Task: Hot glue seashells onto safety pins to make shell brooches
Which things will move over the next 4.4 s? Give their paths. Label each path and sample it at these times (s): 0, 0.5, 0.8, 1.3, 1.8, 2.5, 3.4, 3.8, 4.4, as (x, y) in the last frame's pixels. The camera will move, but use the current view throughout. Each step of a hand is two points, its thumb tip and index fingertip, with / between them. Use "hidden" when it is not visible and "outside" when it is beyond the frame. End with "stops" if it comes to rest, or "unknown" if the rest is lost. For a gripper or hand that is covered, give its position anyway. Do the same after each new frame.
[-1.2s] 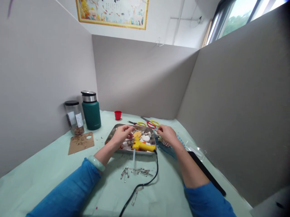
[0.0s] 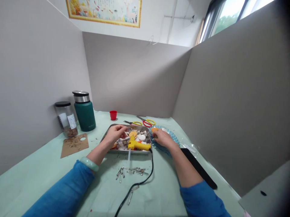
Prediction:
small gray-white seashell: hidden hidden hidden hidden hidden (129, 129) (127, 126) (119, 131) hidden
left hand: (129, 128)/(128, 131) (126, 125)/(125, 128) (124, 124)/(123, 126) (121, 123)/(120, 126) (114, 136)/(113, 135) (128, 132)/(127, 130) (127, 124)/(129, 121) (119, 132)/(121, 132) (117, 142)/(118, 142)
right hand: (153, 137)/(153, 134) (156, 139)/(153, 139) (155, 135)/(153, 134) (154, 133)/(151, 133) (150, 131)/(147, 132) (141, 131)/(140, 129) (130, 127)/(129, 124) (137, 130)/(138, 131) (137, 130)/(138, 131)

